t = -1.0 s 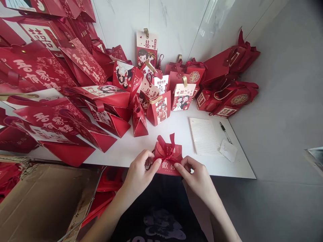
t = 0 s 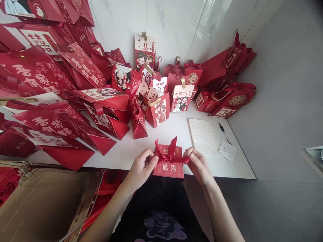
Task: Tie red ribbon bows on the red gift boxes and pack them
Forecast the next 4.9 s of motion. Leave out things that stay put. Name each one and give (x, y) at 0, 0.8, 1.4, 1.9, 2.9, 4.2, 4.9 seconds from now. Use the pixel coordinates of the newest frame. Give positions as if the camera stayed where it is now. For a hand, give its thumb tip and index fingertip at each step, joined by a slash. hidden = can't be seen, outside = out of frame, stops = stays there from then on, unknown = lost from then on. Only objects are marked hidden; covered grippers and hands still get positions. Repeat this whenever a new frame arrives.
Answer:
small red gift box with ribbon bow: (169, 161) (170, 161) (172, 160) (172, 161) (170, 161) (168, 160) (151, 160)
left hand: (157, 156)/(151, 162) (165, 161)/(170, 159) (167, 160)/(170, 163) (168, 160)/(170, 162) (167, 160)/(172, 151) (153, 154)/(150, 164) (134, 159)/(138, 148)
right hand: (188, 153)/(189, 159) (162, 143)/(164, 146) (162, 134)/(165, 137) (172, 140)/(174, 146) (176, 166)/(176, 167) (185, 154)/(186, 165) (185, 185)/(178, 189)

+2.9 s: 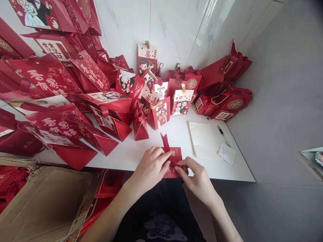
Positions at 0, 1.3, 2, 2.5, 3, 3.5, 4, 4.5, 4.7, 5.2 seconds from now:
small red gift box with ribbon bow: (170, 162) (168, 161) (153, 160) (162, 160) stops
left hand: (168, 160)/(173, 152) (155, 155)/(151, 164) (136, 158)/(140, 149) (154, 161)/(155, 143) (151, 167)/(153, 169) (163, 185)/(164, 190) (157, 150)/(155, 154) (154, 148)/(153, 149) (148, 145)/(155, 145) (164, 154)/(162, 157)
right hand: (177, 166)/(176, 167) (185, 155)/(186, 166) (185, 184)/(178, 188) (164, 176)/(174, 142) (162, 175)/(176, 143) (165, 177)/(159, 170) (167, 177)/(160, 175) stops

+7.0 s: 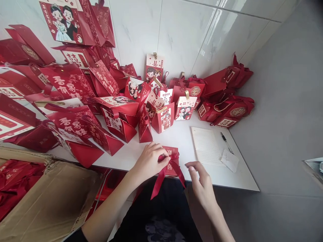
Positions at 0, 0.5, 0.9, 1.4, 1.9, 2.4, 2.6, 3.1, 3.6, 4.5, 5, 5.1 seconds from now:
left hand: (169, 157)/(166, 161) (167, 157)/(167, 161) (164, 153)/(163, 150) (158, 152)/(155, 161) (155, 153)/(154, 160) (156, 153)/(162, 152) (161, 154)/(162, 158) (167, 160)/(165, 163) (162, 152)/(163, 150) (172, 159)/(173, 159) (175, 161)/(174, 160) (177, 161)/(176, 161)
right hand: (189, 168)/(186, 171) (180, 177)/(185, 190) (191, 161)/(189, 172) (176, 153)/(178, 162) (179, 153)/(181, 163) (162, 181)/(161, 168) (165, 175)/(161, 174) (172, 179)/(168, 179) (172, 182)/(168, 184) (181, 194)/(179, 196) (183, 175)/(183, 190) (181, 177)/(185, 189)

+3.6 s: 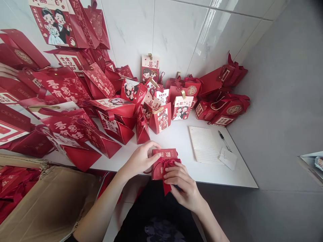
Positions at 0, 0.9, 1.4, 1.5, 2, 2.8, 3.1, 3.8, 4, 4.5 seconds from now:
small red gift box with ribbon bow: (165, 164) (168, 163) (168, 163) (170, 162) (170, 160) (171, 163) (174, 160) (181, 126) (183, 126) (189, 129)
left hand: (159, 153)/(160, 151) (170, 160)/(170, 159) (173, 161)/(171, 160) (174, 161)/(173, 161) (172, 159)/(180, 160) (166, 150)/(159, 157) (166, 148)/(163, 153) (174, 122)/(172, 123) (174, 123)/(173, 126) (189, 140)/(186, 143)
right hand: (169, 183)/(166, 185) (178, 195)/(176, 196) (180, 175)/(181, 190) (179, 177)/(183, 189) (181, 181)/(179, 192) (182, 173)/(189, 145) (175, 171)/(184, 139) (180, 135)/(193, 117) (179, 135)/(195, 117) (183, 137)/(208, 124)

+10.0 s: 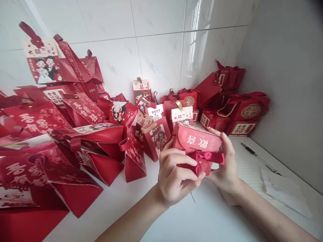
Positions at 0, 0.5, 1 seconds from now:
small red gift box with ribbon bow: (196, 149) (195, 148) (191, 143)
left hand: (201, 169)/(195, 178) (200, 167)/(196, 178) (171, 143)/(168, 148)
right hand: (190, 166)/(223, 134) (190, 165)/(224, 133) (192, 161)/(207, 126)

